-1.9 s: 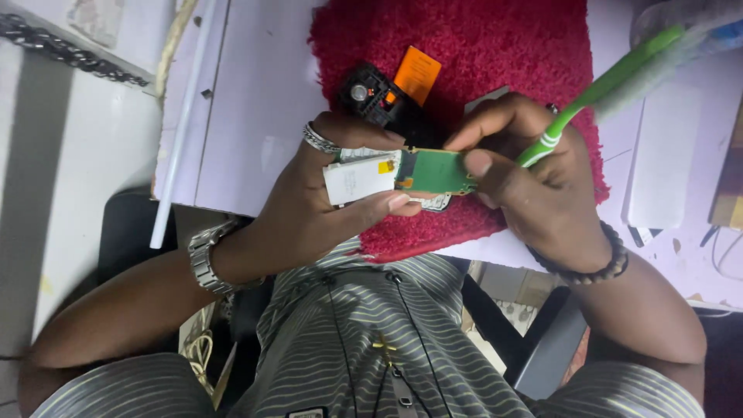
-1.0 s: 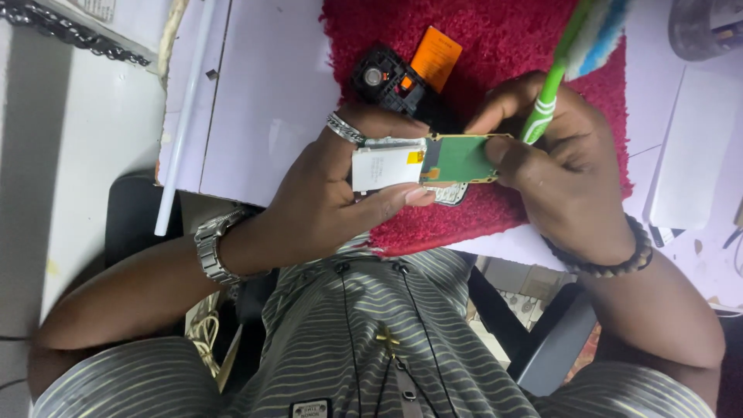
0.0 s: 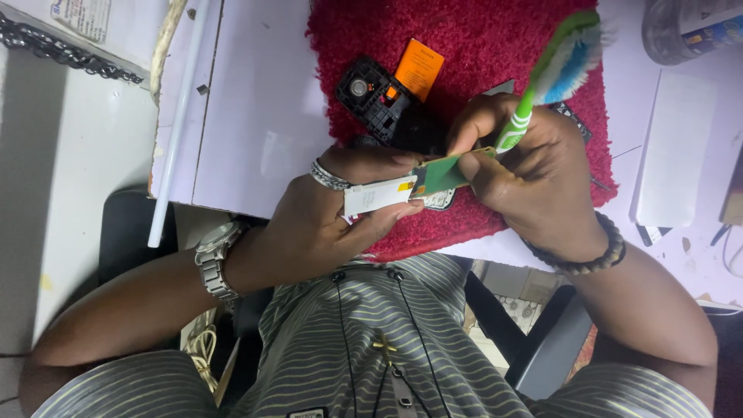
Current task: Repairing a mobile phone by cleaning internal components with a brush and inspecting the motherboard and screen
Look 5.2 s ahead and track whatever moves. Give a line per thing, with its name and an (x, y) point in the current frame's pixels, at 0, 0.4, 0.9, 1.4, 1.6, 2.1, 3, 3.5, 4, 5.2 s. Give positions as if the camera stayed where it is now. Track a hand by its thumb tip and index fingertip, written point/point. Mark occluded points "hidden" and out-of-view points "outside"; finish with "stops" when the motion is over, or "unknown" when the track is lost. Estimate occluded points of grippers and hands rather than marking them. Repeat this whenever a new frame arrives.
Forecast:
phone motherboard with screen: (420, 181) (419, 182) (418, 177) (406, 151) (407, 153) (407, 154) (392, 136) (386, 127) (382, 126) (384, 136)
green and white toothbrush: (528, 104) (530, 103) (528, 100) (521, 81) (524, 80) (545, 95) (569, 85) (571, 84) (596, 85) (482, 169)
left hand: (412, 217)/(408, 163) (405, 214)/(403, 162) (410, 214)/(403, 159) (400, 189)/(387, 123) (398, 192)/(388, 124) (399, 194)/(387, 128) (384, 174)/(361, 115) (381, 169)/(353, 111) (379, 167)/(349, 109) (383, 180)/(358, 123)
right hand: (465, 158)/(454, 156) (462, 156)/(454, 156) (458, 149)/(454, 149) (460, 120)/(458, 124) (463, 119)/(460, 124) (456, 122)/(460, 124) (488, 97)/(471, 140) (489, 94)/(466, 136) (487, 98)/(470, 103) (452, 122)/(464, 126)

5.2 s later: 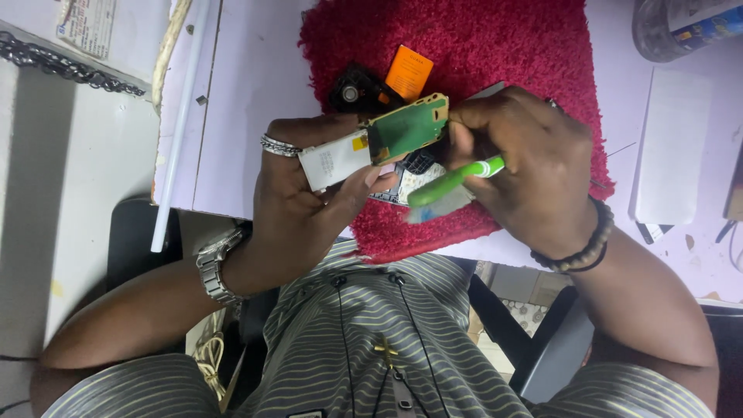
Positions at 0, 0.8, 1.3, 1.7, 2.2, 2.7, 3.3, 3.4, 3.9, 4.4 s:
phone motherboard with screen: (376, 142) (374, 138) (378, 138) (373, 134) (375, 137) (375, 143) (391, 125) (393, 122) (395, 120) (379, 152)
green and white toothbrush: (474, 171) (513, 106) (498, 101) (496, 107) (478, 121) (476, 121) (492, 72) (497, 70) (505, 71) (454, 113)
left hand: (376, 184)/(350, 130) (374, 175)/(345, 120) (375, 174)/(348, 122) (372, 169)/(342, 115) (375, 173)/(344, 119) (374, 176)/(347, 127) (380, 182)/(353, 106) (375, 176)/(346, 105) (369, 171)/(340, 118) (378, 211)/(308, 78)
right hand: (442, 126)/(455, 130) (441, 128)/(446, 123) (441, 125)/(450, 127) (432, 143)/(450, 129) (423, 155)/(436, 127) (423, 157)/(433, 131) (462, 102)/(463, 135) (465, 99)/(468, 138) (467, 102)/(472, 137) (432, 146)/(435, 166)

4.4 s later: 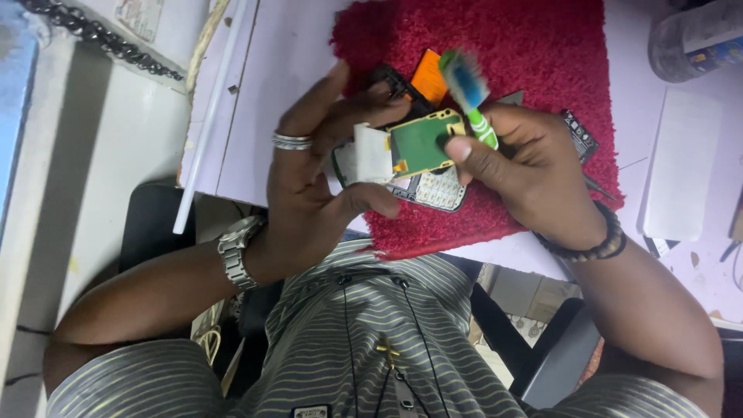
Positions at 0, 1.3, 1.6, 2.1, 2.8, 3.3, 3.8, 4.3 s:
phone motherboard with screen: (403, 149) (415, 175) (416, 171) (415, 173) (433, 177) (431, 182) (422, 167) (417, 166)
green and white toothbrush: (476, 116) (486, 140) (500, 143) (500, 156) (484, 156) (485, 163) (539, 98) (518, 98)
left hand: (399, 204)/(343, 73) (416, 212)/(395, 158) (390, 184)/(401, 149) (385, 187)/(400, 153) (413, 190)/(416, 167) (406, 188)/(422, 170) (430, 202)/(403, 143) (422, 191)/(399, 137)
right hand: (453, 146)/(454, 166) (443, 183)/(445, 161) (447, 178)/(457, 161) (440, 176)/(462, 171) (436, 180)/(446, 170) (437, 185)/(448, 182) (472, 145)/(475, 144) (490, 135)/(480, 161)

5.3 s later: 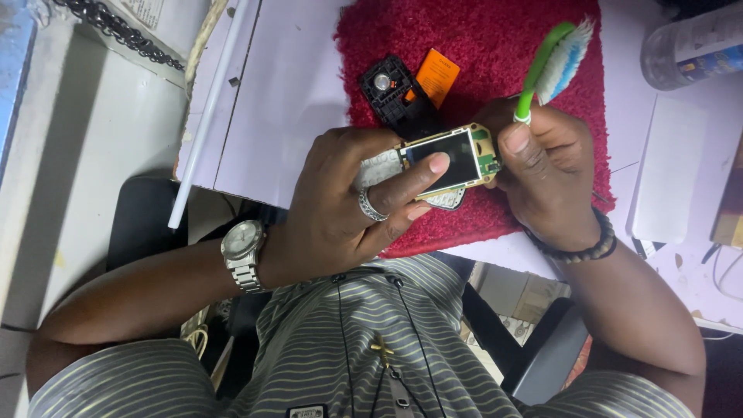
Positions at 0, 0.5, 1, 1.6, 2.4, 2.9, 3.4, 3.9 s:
phone motherboard with screen: (425, 163) (419, 163) (417, 165) (423, 214) (382, 162) (382, 170) (375, 167) (392, 143)
green and white toothbrush: (528, 95) (524, 102) (513, 97) (464, 173) (469, 86) stops
left hand: (420, 199)/(433, 164) (419, 190)/(377, 123) (426, 196)/(362, 119) (430, 252)/(452, 171) (340, 123)/(430, 118) (337, 141)/(429, 137) (345, 144)/(414, 153) (406, 179)/(397, 131)
right hand: (512, 132)/(490, 165) (505, 137)/(493, 170) (481, 131)/(477, 167) (466, 190)/(454, 180) unknown

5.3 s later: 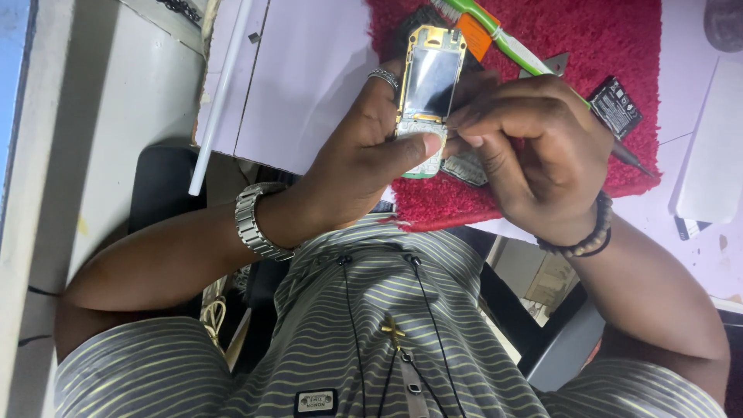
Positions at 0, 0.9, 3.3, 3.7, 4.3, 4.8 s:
phone motherboard with screen: (427, 101) (428, 105) (420, 106) (410, 109) (407, 114) (406, 114)
left hand: (434, 139)/(432, 81) (438, 144)/(434, 69) (455, 134)/(439, 65) (446, 134)/(433, 64) (442, 142)/(421, 74) (439, 145)/(420, 74)

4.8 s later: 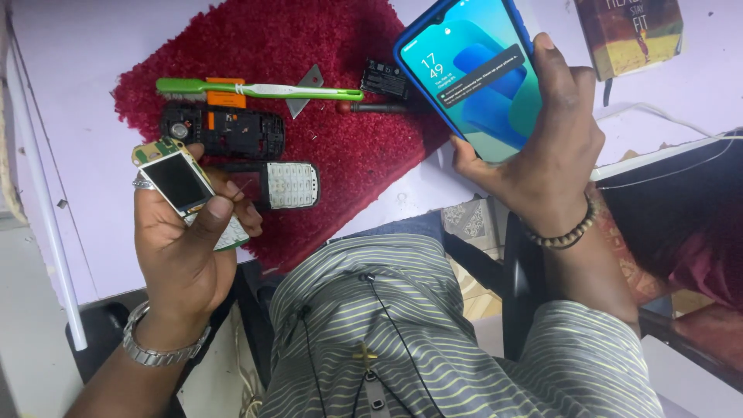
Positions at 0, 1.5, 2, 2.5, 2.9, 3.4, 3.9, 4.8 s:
phone motherboard with screen: (189, 194) (192, 201) (195, 199) (204, 189) (203, 193) (210, 192) (221, 188) (221, 187)
left hand: (225, 202)/(193, 154) (231, 207)/(207, 178) (221, 205)/(211, 186) (234, 219)/(206, 169) (220, 220)/(205, 170) (213, 213)/(224, 169) (222, 210)/(217, 159) (230, 210)/(223, 162)
right hand: (457, 137)/(546, 46) (527, 34)/(535, 2) (232, 198)/(224, 186) (243, 178)/(249, 170) (256, 184)/(258, 179) (259, 188)/(266, 175) (251, 198)/(246, 194) (246, 204)/(238, 199)

